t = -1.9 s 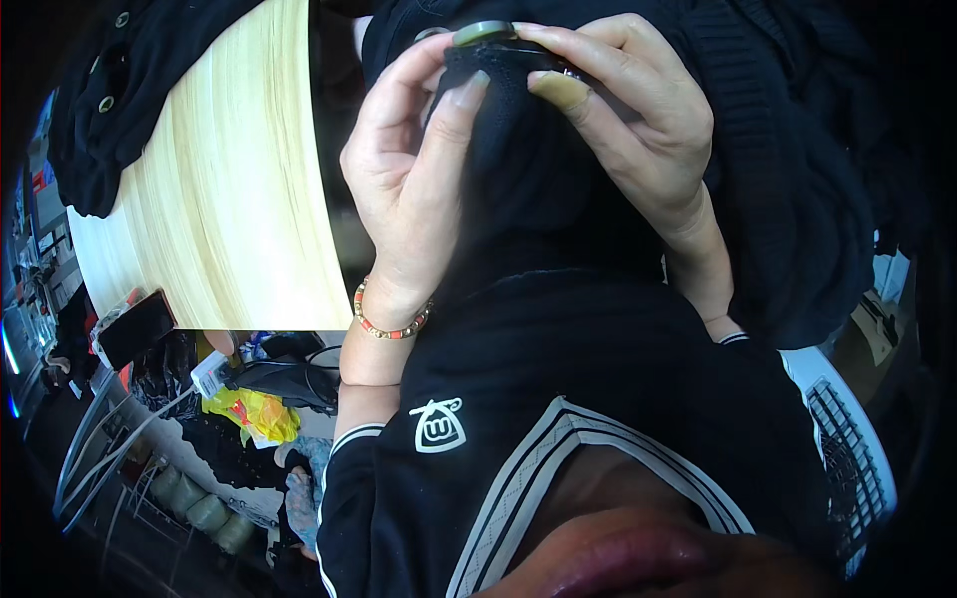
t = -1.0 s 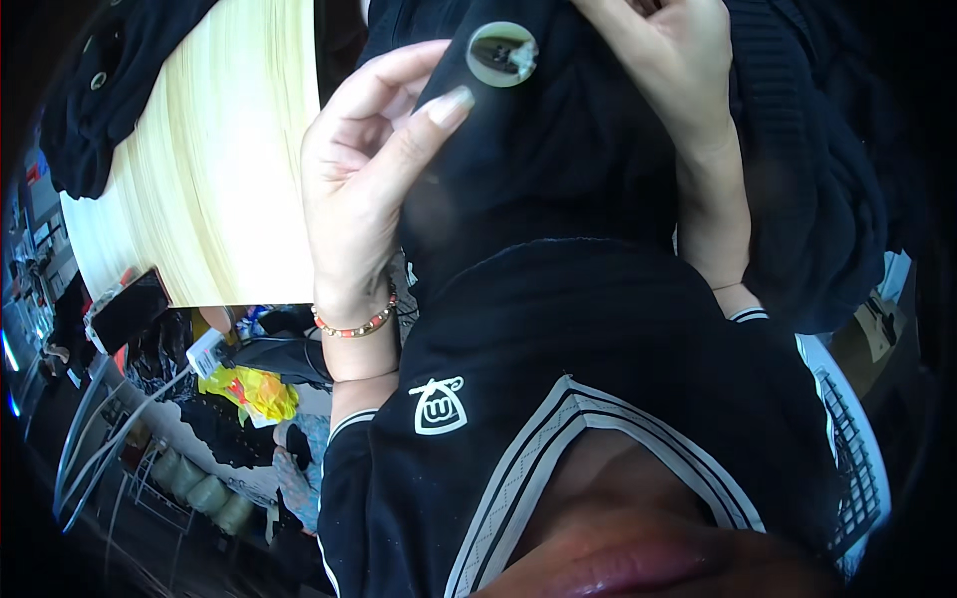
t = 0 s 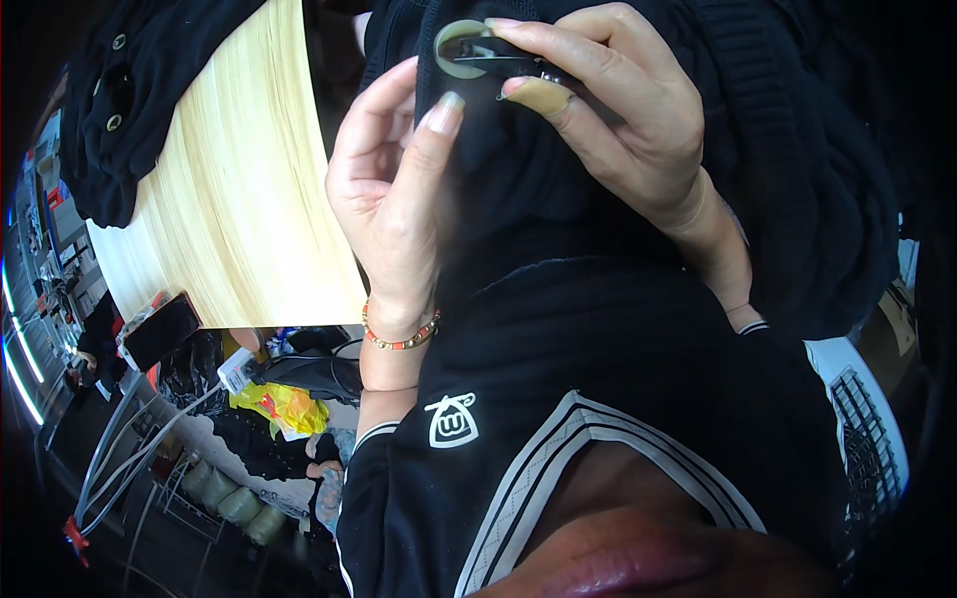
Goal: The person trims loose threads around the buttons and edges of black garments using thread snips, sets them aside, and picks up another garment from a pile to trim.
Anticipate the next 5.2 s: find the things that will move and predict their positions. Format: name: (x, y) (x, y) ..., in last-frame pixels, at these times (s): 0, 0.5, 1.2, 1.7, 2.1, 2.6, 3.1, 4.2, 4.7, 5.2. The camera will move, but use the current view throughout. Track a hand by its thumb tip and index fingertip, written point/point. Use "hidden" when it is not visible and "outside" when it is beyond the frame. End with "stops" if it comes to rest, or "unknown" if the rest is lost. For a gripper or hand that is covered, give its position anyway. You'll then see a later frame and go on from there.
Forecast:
metal thread snips: (532, 64) (533, 57) (570, 51) (586, 43) (570, 62) (546, 67) (543, 68) (543, 58) (549, 44) (539, 58)
black buttoned cardigan: (516, 149) (515, 155) (512, 152) (526, 153) (512, 152) (524, 159) (534, 166) (510, 171) (524, 159) (519, 155)
left hand: (448, 112)/(413, 54) (451, 106)/(405, 40) (420, 86)/(412, 23) (479, 93)/(463, 39) (448, 80)/(436, 36) (461, 87)/(449, 49) (470, 97)/(465, 52) (404, 119)/(398, 71) (438, 94)/(405, 31) (440, 84)/(405, 18)
right hand: (517, 80)/(508, 7) (519, 70)/(510, 11) (495, 53)/(499, 14) (511, 40)/(528, 27) (543, 81)/(536, 16) (533, 83)/(525, 21) (545, 76)/(541, 30) (489, 79)/(436, 4) (500, 48)/(463, 3) (521, 74)/outside

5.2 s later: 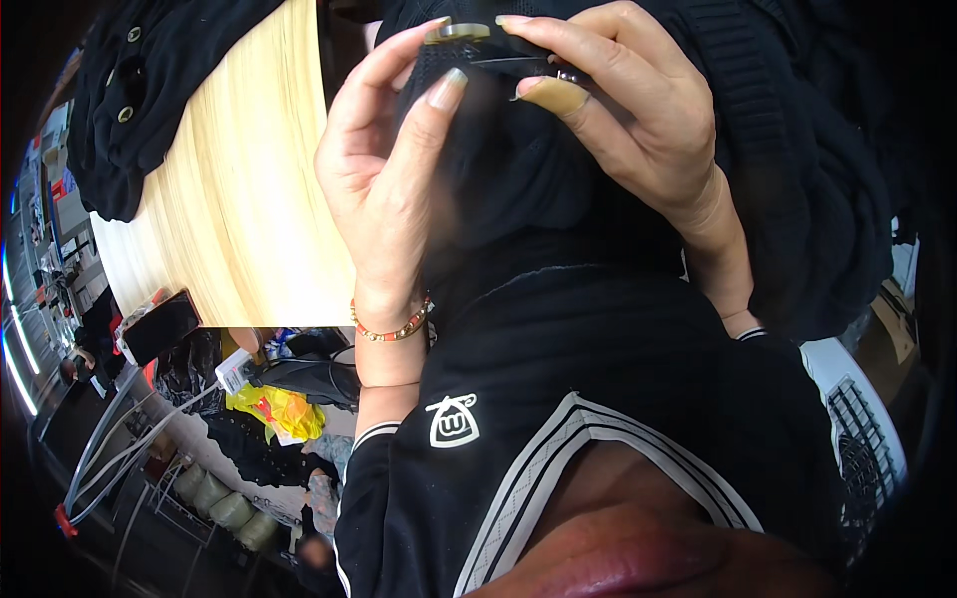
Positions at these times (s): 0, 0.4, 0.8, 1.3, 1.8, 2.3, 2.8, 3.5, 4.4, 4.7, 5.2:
metal thread snips: (544, 66) (536, 59) (534, 57) (535, 57) (545, 60) (582, 45) (582, 42) (537, 105) (546, 71) (560, 87) (537, 102)
black buttoned cardigan: (523, 157) (525, 153) (531, 158) (529, 157) (533, 163) (504, 169) (506, 164) (507, 183) (508, 179) (500, 183) (500, 183)
left hand: (451, 87)/(420, 25) (458, 94)/(436, 30) (464, 91)/(446, 29) (464, 88)/(443, 26) (465, 92)/(443, 30) (387, 75)/(390, 19) (383, 135)/(355, 59) (392, 116)/(383, 52) (402, 99)/(410, 63) (381, 98)/(393, 68) (378, 106)/(396, 71)
right hand: (527, 81)/(525, 9) (522, 73)/(519, 12) (527, 73)/(521, 17) (529, 71)/(522, 10) (527, 68)/(520, 21) (479, 46)/(481, 35) (489, 46)/(497, 6) (474, 92)/(453, 34) (478, 90)/(468, 44) (507, 123)/(493, 35) (513, 134)/(506, 51)

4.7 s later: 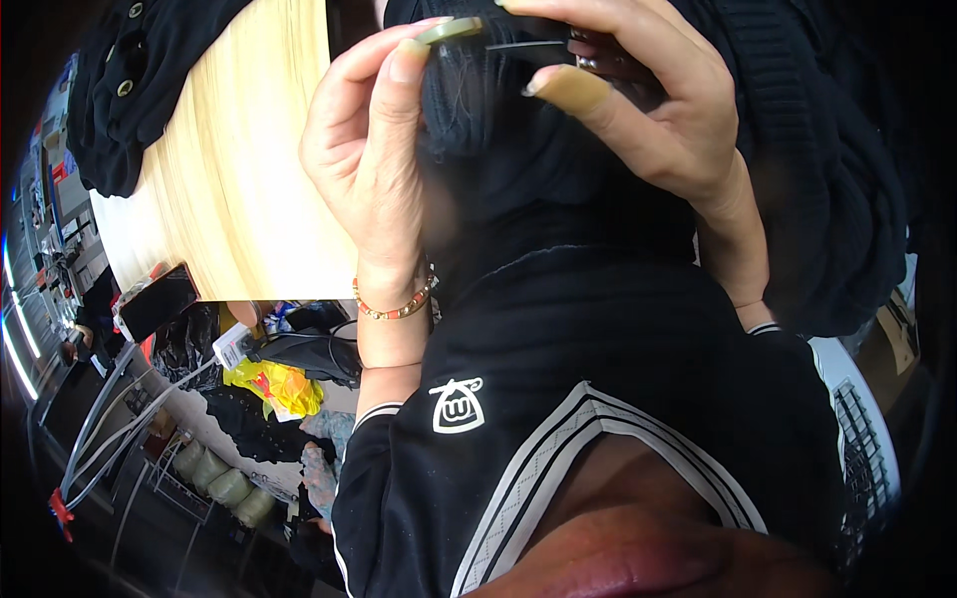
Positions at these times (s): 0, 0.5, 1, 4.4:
metal thread snips: (583, 52) (559, 66) (559, 73) (547, 66)
right hand: (525, 87)/outside (531, 98)/(527, 11) (531, 109)/(522, 18) (535, 83)/(525, 22)

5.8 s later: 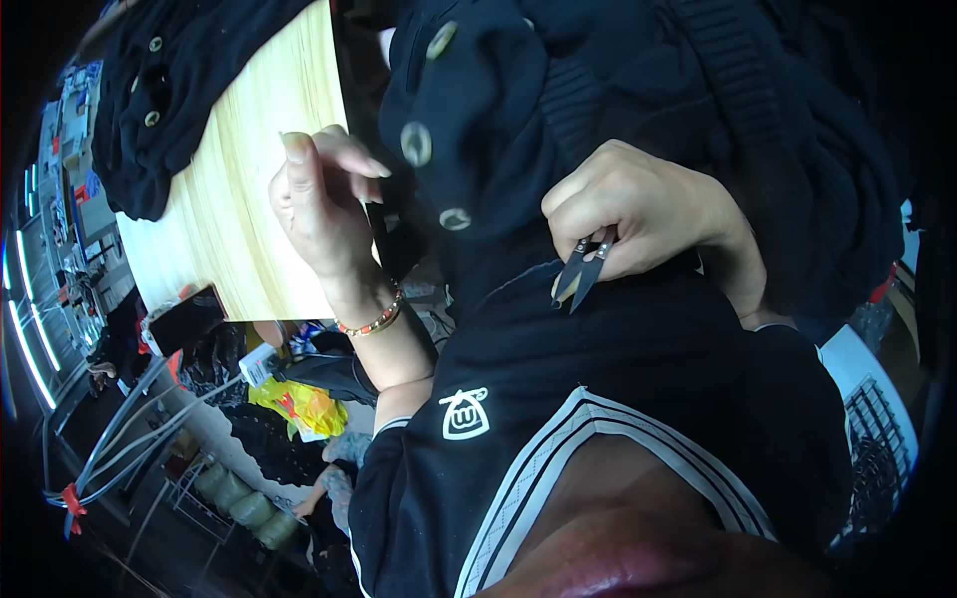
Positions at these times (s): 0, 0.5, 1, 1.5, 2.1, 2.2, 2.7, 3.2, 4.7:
metal thread snips: (585, 266) (602, 226) (754, 107) (784, 125) (710, 122) (703, 121) (677, 144) (669, 154) (674, 158)
black buttoned cardigan: (501, 135) (498, 151) (509, 173) (277, 146) (215, 94) (229, 80) (263, 54) (208, 56) (177, 175)
black buttoned cardigan: (785, 142) (785, 142) (785, 142) (785, 142) (785, 142) (785, 142) (785, 142) (785, 142) (521, 83)
left hand: (296, 137)/(372, 139) (530, 121)/(516, 25) (472, 205)/(429, 136) (58, 339)/(40, 246) (83, 169)/(78, 168) (141, 119)/(129, 113) (160, 86)/(145, 87) unknown
right hand: (581, 275)/(598, 248) (573, 243)/(533, 192) (720, 96)/(680, 114) (750, 103)/(684, 98) (677, 103)/(640, 109) (664, 108)/(635, 111) (619, 125)/(616, 120) (610, 139)/(623, 128) (634, 144)/(647, 66)

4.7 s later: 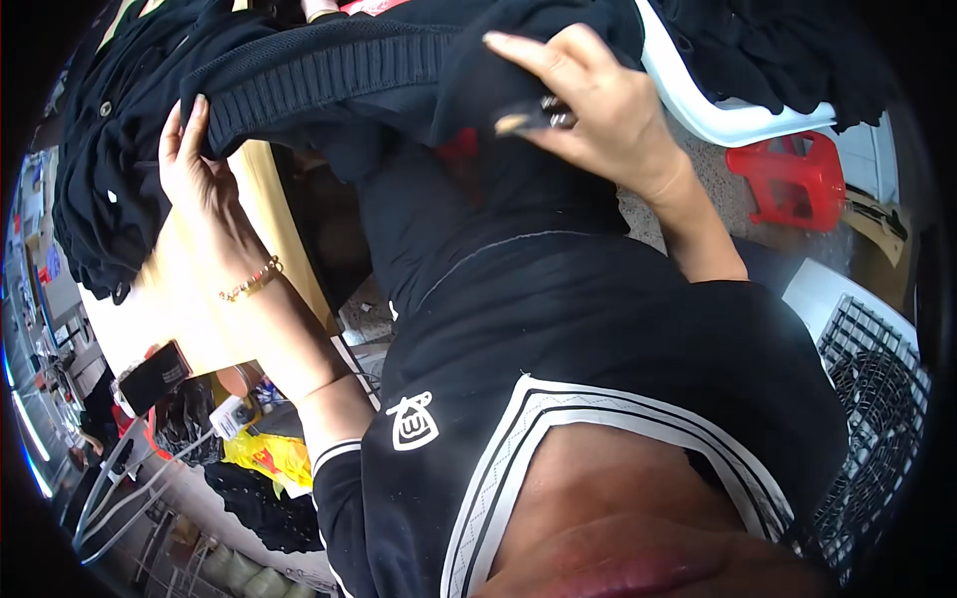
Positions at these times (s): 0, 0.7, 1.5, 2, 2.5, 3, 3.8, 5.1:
metal thread snips: (547, 115) (778, 224) (571, 101) (739, 48) (587, 198) (404, 92) (391, 79) (389, 90)
black buttoned cardigan: (389, 82) (526, 117) (468, 174) (456, 146) (449, 142) (422, 163) (398, 144) (390, 145)
left hand: (204, 103)/(191, 97) (293, 3)/outside (398, 223)/(380, 183) (342, 198)/(314, 166) (310, 132)/(312, 111) (322, 143)/(313, 115) (349, 127)/(342, 100) (326, 125)/(329, 112)
right hand: (513, 117)/(496, 41) (673, 196)/(719, 156) (557, 104)/(550, 78) outside (564, 230)/(531, 201) (400, 115)/(368, 79) (375, 95)/(356, 76) (389, 102)/(366, 67)

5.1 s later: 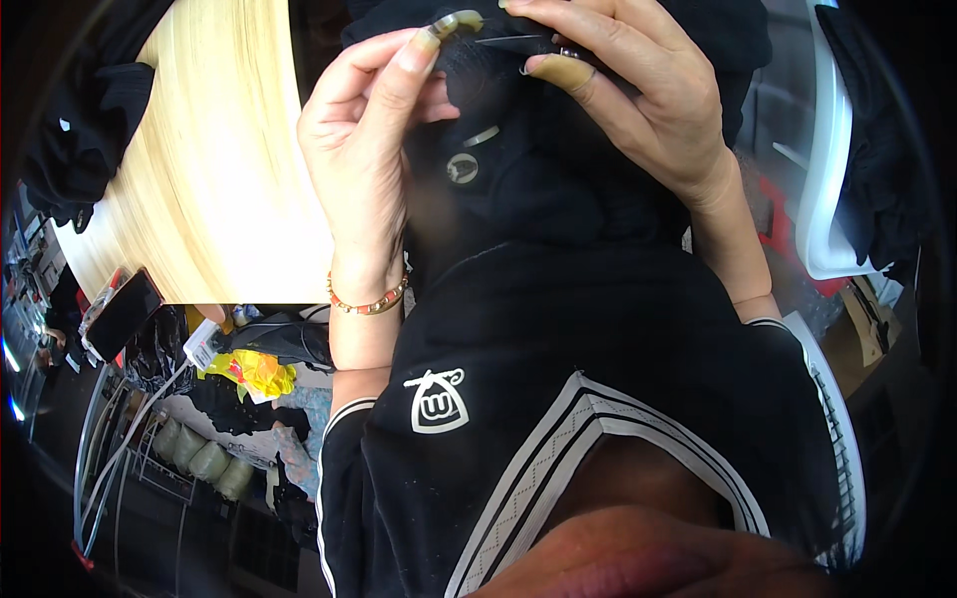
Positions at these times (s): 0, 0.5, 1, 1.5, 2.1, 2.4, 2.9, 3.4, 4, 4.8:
metal thread snips: (547, 45) (543, 49) (537, 49) (527, 47) (533, 51) (536, 54) (542, 58) (550, 9) (530, 39) (558, 64)
black buttoned cardigan: (538, 157) (539, 161) (542, 164) (542, 164) (553, 154) (542, 153) (522, 178) (533, 160) (537, 169) (543, 168)
left hand: (411, 53)/(418, 28) (418, 61)/(424, 31) (420, 59)/(427, 29) (417, 55)/(424, 26) (361, 32)/outside (410, 107)/(435, 88) (411, 97)/(430, 55) (406, 79)/(429, 44) (421, 74)/(414, 18) (426, 87)/(411, 32)
right hand: (534, 59)/outside (532, 65)/(521, 6) (527, 67)/(510, 12) (523, 70)/(503, 16) (471, 13)/(509, 18) outside (477, 84)/(454, 23) (490, 30)/(452, 22) (491, 47)/outside (551, 79)/(522, 14)

